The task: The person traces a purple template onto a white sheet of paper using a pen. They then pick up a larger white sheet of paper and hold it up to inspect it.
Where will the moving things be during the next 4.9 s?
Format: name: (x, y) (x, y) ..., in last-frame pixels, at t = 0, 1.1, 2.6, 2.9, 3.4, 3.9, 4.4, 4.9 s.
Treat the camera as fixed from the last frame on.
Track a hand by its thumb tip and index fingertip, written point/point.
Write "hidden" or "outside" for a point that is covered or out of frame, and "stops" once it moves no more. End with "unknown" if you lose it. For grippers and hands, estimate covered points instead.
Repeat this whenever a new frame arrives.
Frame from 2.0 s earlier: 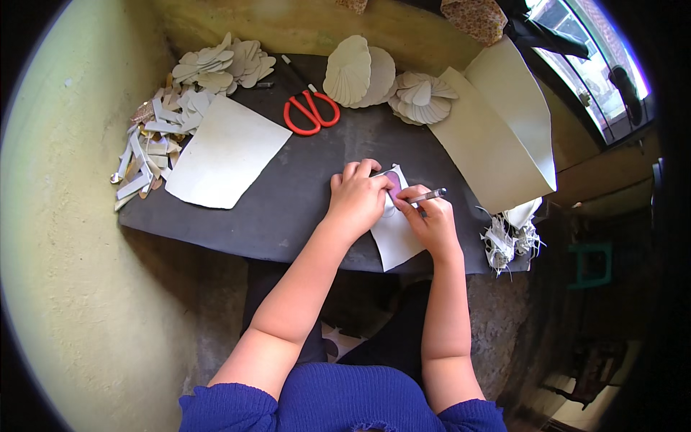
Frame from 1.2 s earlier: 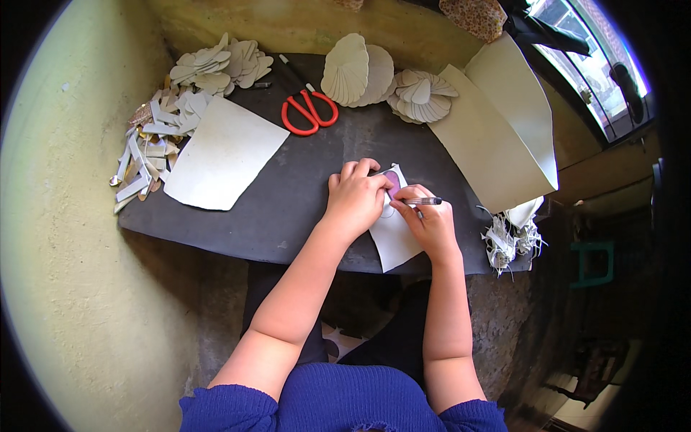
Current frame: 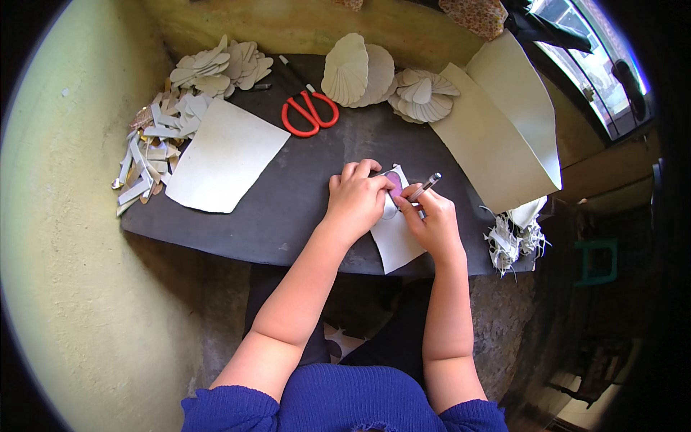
clear pen with black grip: (422, 189) (403, 167) (358, 166) (359, 166) (354, 162) (351, 158) (359, 159) (357, 157)
left hand: (382, 193)/(389, 189) (401, 190)/(405, 173) (369, 174)/(366, 172) (368, 172)/(367, 169) (364, 167)/(363, 162) (360, 160)/(358, 157) (368, 168)/(366, 162) (365, 159)/(362, 156)
right hand: (396, 199)/(404, 198) (390, 193)/(395, 176) (408, 191)/(396, 175) stops

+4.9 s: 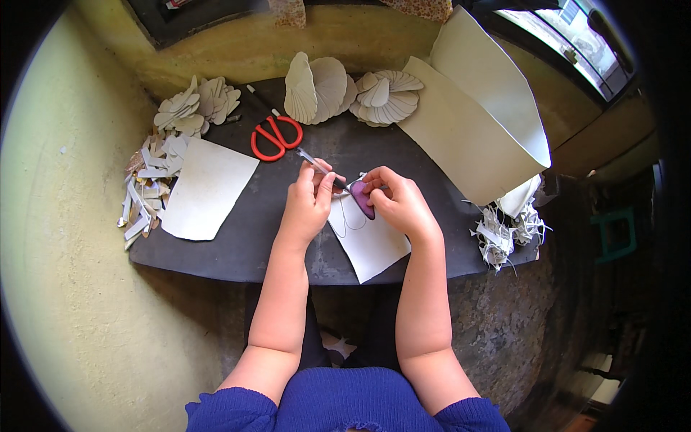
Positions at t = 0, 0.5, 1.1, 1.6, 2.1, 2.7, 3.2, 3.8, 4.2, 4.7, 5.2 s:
clear pen with black grip: (324, 172) (327, 173) (327, 171) (321, 168) (319, 167) (359, 147) (383, 136) (366, 156) (361, 163) (361, 160) (364, 155)
left hand: (331, 173)/(329, 170) (339, 179)/(336, 177) (337, 177)/(336, 174) (330, 171)/(328, 168) (329, 168)/(326, 164) (362, 190)/(342, 160) (360, 202)/(343, 175) (363, 204)/(339, 179) (365, 202)/(342, 181) stops
right hand: (379, 194)/(368, 185) (377, 194)/(368, 184) (378, 194)/(369, 185) (377, 194)/(368, 185) (367, 190)/(366, 184) (358, 178)/(360, 177) (371, 163)/(364, 166) (358, 185)/(351, 159) (361, 191)/(348, 158) (358, 185)/(351, 168) (360, 178)/(354, 162)

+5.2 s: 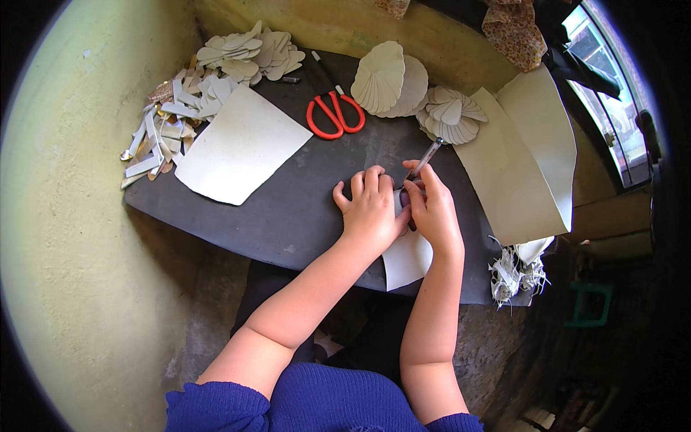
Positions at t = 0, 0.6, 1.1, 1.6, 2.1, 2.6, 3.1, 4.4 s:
clear pen with black grip: (420, 165) (424, 163) (428, 164) (426, 165) (464, 178) (458, 188) (446, 203) (461, 183)
purple petal-shaped template: (406, 205) (406, 204) (407, 205) (406, 204) (407, 206) (401, 201) (395, 195) (381, 187)
left hand: (401, 209)/(386, 186) (401, 208)/(387, 187) (401, 207)/(387, 188) (401, 208)/(388, 189) (407, 222)/(398, 190) (403, 226)/(399, 181) (397, 212)/(403, 171) (377, 195)/(385, 163)
right hand: (409, 185)/(408, 168) (411, 183)/(412, 167) (413, 182)/(415, 167) (413, 183)/(413, 168) (439, 187)/(443, 175) (434, 199)/(441, 187) (423, 211)/(428, 200) (428, 186)/(432, 177)

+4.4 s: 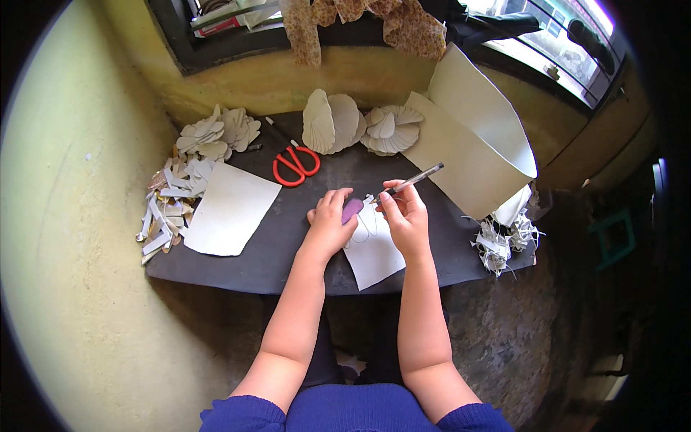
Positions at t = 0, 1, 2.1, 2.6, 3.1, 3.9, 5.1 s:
clear pen with black grip: (410, 181) (391, 237) (379, 254) (372, 258) (377, 257) (386, 247) (365, 262)
purple petal-shaped template: (351, 211) (358, 241) (360, 260) (361, 259) (361, 257) (365, 247) (359, 261)
left hand: (351, 219)/(348, 190) (357, 240)/(361, 242) (354, 277)/(344, 236) (357, 275)/(354, 244) (351, 258)/(346, 248) (365, 268)/(351, 246) (351, 270)/(340, 236)
right hand: (382, 195)/(384, 187) (368, 235)/(370, 221) (367, 255)/(365, 242) (361, 261)/(360, 245) (364, 259)/(366, 242) (368, 239)/(372, 229) (370, 263)/(360, 246)

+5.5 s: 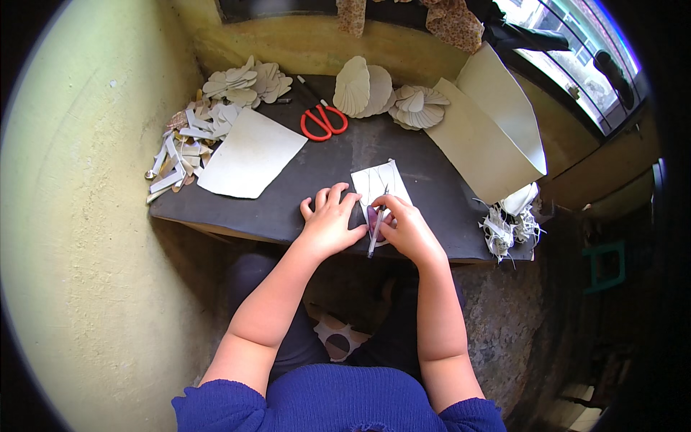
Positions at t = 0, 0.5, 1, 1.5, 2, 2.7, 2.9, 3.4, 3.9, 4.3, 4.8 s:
clear pen with black grip: (378, 224) (378, 224) (377, 223) (377, 222) (434, 181) (398, 195) stops
right hand: (383, 226)/(376, 207) (382, 226)/(375, 206) (381, 226)/(374, 207) (383, 219)/(380, 205) (416, 179)/(408, 181) (377, 194)/(385, 196) (375, 194)/(383, 197) stops

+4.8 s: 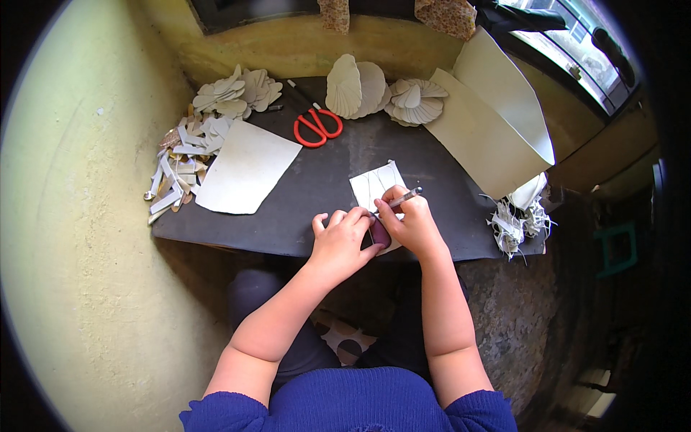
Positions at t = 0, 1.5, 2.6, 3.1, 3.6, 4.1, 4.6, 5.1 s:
clear pen with black grip: (397, 202) (402, 206) (407, 213) (411, 218) (412, 224) (408, 234) (412, 225) (399, 210)
right hand: (377, 203)/(384, 206) (381, 211)/(390, 211) (388, 219)/(390, 212) (391, 225)/(394, 218) (393, 229)/(395, 223) (389, 239)/(392, 232) (392, 230)/(396, 223) (382, 214)/(385, 207)

